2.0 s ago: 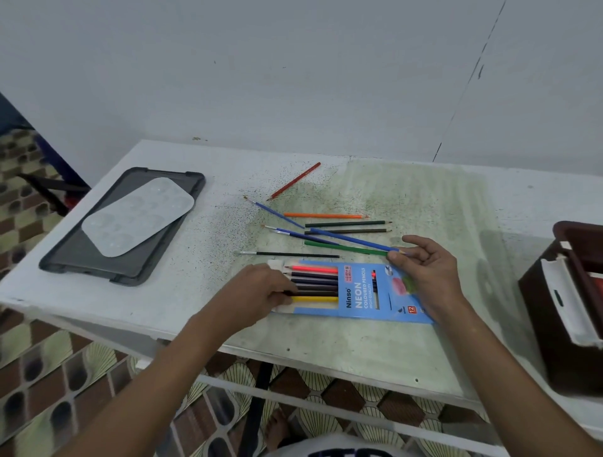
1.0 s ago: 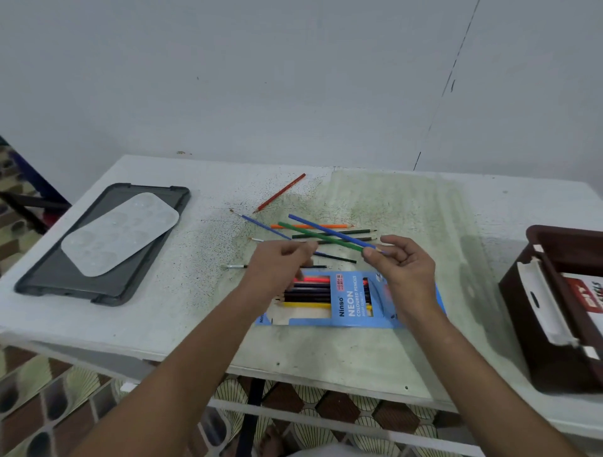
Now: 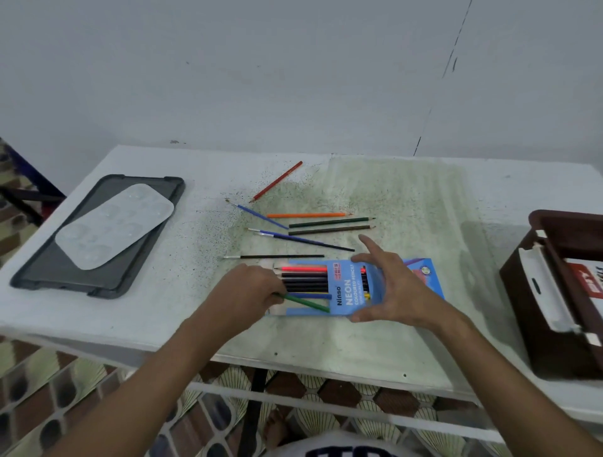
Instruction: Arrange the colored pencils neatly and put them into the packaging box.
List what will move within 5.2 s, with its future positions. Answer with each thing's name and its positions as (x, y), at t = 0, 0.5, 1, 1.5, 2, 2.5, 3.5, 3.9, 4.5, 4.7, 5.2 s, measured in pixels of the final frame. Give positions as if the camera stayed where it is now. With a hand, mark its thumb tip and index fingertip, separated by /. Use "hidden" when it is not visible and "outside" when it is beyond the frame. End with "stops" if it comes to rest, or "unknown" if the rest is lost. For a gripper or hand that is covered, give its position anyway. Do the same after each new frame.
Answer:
red pencil: (277, 182) (277, 182) (277, 182) (277, 182) (277, 182) (276, 178) hidden hidden hidden (326, 173) (283, 265)
orange pencil: (309, 215) (309, 215) (309, 215) (309, 215) (309, 215) (309, 215) (320, 211) (324, 214) (307, 217) (297, 193) (266, 249)
left hand: (282, 296)/(287, 294) (273, 303)/(276, 297) (280, 299)/(285, 291) (278, 297)/(280, 294) (283, 256)/(284, 254) (251, 196)/(249, 191) (341, 210)/(346, 200) (334, 220)/(342, 205) (329, 220)/(338, 201) (324, 186)/(328, 163) (247, 233)/(229, 219)
right hand: (349, 321)/(360, 235) (349, 315)/(357, 241) (348, 315)/(355, 245) (346, 315)/(352, 246) (355, 274)/(358, 235) (362, 232)/(367, 199) (381, 234)/(375, 213) (379, 234)/(371, 219) (380, 231)/(373, 213) (382, 229)/(381, 210) (372, 242)/(375, 231)

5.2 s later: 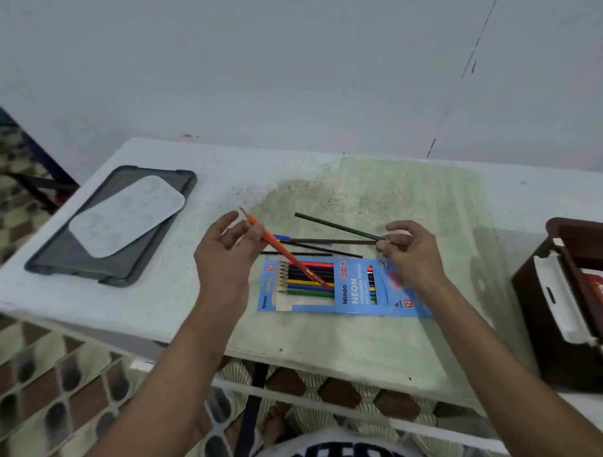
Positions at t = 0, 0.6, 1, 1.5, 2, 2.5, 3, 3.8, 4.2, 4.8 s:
red pencil: (294, 261) (259, 289) (297, 293) (303, 297) (309, 295) (310, 301) stops
orange pencil: (277, 245) (250, 280) (293, 283) (301, 287) (309, 290) stops
dark green and brown pencils: (339, 235) (336, 243) (336, 244) (335, 244) (340, 246) (348, 242) (324, 214) (293, 284) (297, 289) (309, 293)
left hand: (258, 228)/(240, 214) (219, 273)/(192, 269) (278, 279)/(257, 266) (286, 290)/(284, 282) (291, 286)/(295, 284) (337, 241)/(342, 198) (334, 197)/(317, 150) (288, 267)/(228, 241) (291, 287)/(284, 279) (295, 287)/(298, 280)
right hand: (382, 243)/(385, 232) (378, 250)/(385, 234) (376, 249)/(384, 233) (377, 250)/(383, 232) (382, 251)/(385, 242) (378, 243)/(388, 211) (364, 254)/(382, 206) (347, 302)/(356, 243) (349, 308)/(355, 245) (355, 316)/(361, 248)

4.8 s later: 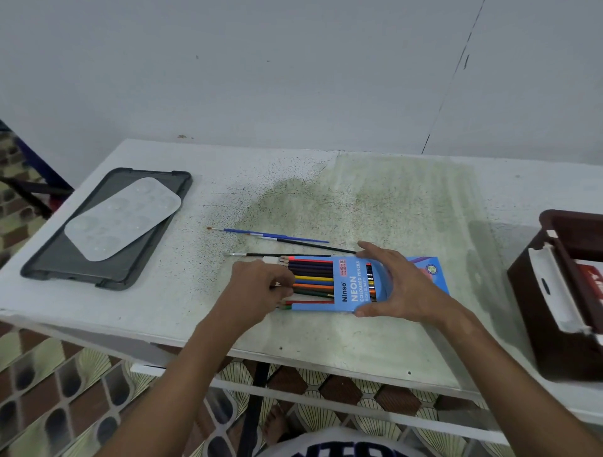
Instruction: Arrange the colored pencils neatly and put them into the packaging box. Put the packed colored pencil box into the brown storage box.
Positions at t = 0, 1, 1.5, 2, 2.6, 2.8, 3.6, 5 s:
blue colored pencil box: (353, 285) (353, 284) (354, 283) (345, 276) (355, 280) (358, 279) (348, 272) outside
left hand: (294, 285)/(296, 278) (261, 272)/(260, 255) (285, 280)/(259, 252) (283, 267)/(246, 230) (310, 270)/(290, 230) (314, 269)/(298, 232) (308, 298)/(310, 230) outside/(602, 271)
right hand: (354, 313)/(358, 245) (356, 314)/(358, 247) (356, 314)/(360, 250) (342, 311)/(354, 232) (334, 310)/(347, 238) (330, 307)/(346, 234) (373, 314)/(389, 246) outside

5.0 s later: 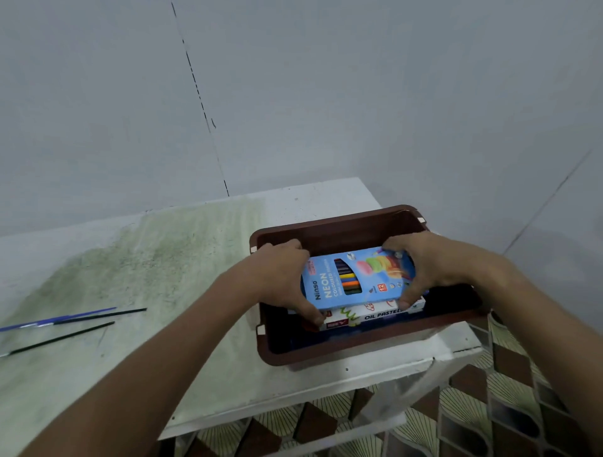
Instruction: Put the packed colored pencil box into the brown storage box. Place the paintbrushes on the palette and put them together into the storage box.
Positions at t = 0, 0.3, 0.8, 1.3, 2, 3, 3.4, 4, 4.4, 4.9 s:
white paint palette: outside outside outside outside outside (124, 259) (129, 267) stops
blue paintbrushes: (47, 321) (47, 321) (47, 321) (47, 321) (47, 321) (47, 321) (47, 321) (49, 320) (58, 326) (62, 332)
black paintbrushes: (71, 330) (71, 330) (71, 330) (71, 330) (71, 330) (71, 330) (71, 330) (127, 324) (119, 328) (111, 334)
left hand: (328, 321)/(310, 266) (323, 319)/(311, 266) (279, 258)/(277, 221) outside outside (61, 271)/(64, 249) (79, 302)/(80, 265) outside (5, 335)/(34, 315) (31, 339)/(54, 315)
right hand: (395, 305)/(379, 248) (397, 307)/(378, 251) (315, 272)/(311, 214) outside outside (116, 263)/(166, 223) (126, 296)/(156, 233) (151, 307)/(135, 284) (134, 310)/(121, 288) (94, 334)/(85, 309)

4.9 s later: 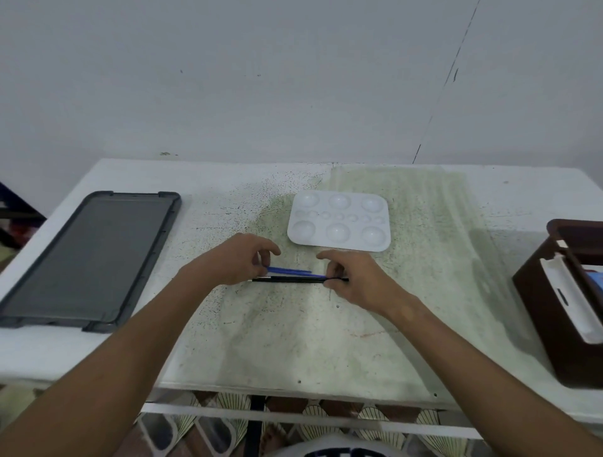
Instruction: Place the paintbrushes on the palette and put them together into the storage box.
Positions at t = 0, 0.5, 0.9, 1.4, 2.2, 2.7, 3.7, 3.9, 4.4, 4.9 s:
blue paintbrushes: (285, 271) (285, 273) (271, 258) (319, 203) (335, 212) (334, 210) (338, 209) (340, 208) stops
black paintbrushes: (297, 279) (298, 282) (304, 273) (334, 231) (343, 226) (344, 222) (341, 219) stops
left hand: (266, 272)/(279, 253) (264, 271)/(282, 252) (245, 261)/(261, 234) (296, 198)/(310, 164) (302, 232)/(300, 196) (300, 224)/(303, 201) (300, 222)/(303, 202) (304, 214)/(312, 202) (308, 214)/(320, 198) (312, 219)/(307, 195)
right hand: (325, 283)/(316, 256) (333, 284)/(323, 256) (343, 278)/(328, 251) (375, 228)/(364, 196) (393, 231)/(404, 201) (387, 227)/(393, 209) (383, 224)/(386, 207) (383, 221)/(384, 204) (379, 222)/(378, 212) (380, 225)/(380, 206)

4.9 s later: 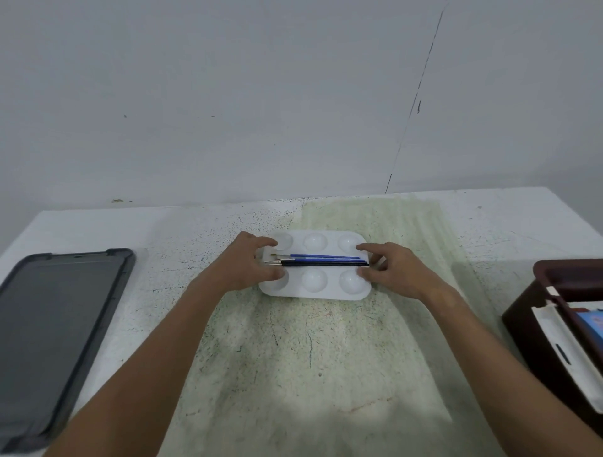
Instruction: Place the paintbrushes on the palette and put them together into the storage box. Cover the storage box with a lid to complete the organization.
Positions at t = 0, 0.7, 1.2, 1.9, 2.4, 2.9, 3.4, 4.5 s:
white paint palette: (315, 265) (314, 271) (592, 283) outside outside outside outside hidden
blue paintbrushes: (317, 257) (314, 266) outside outside outside outside outside hidden
black paintbrushes: (318, 264) (314, 271) outside outside outside outside outside hidden
left hand: (284, 270)/(277, 241) (275, 270)/(273, 259) (501, 265)/(492, 252) outside outside outside (395, 289)/(365, 250) outside
right hand: (359, 269)/(356, 246) (361, 275)/(360, 259) outside outside outside outside (458, 269)/(442, 243) (67, 279)/(89, 235)

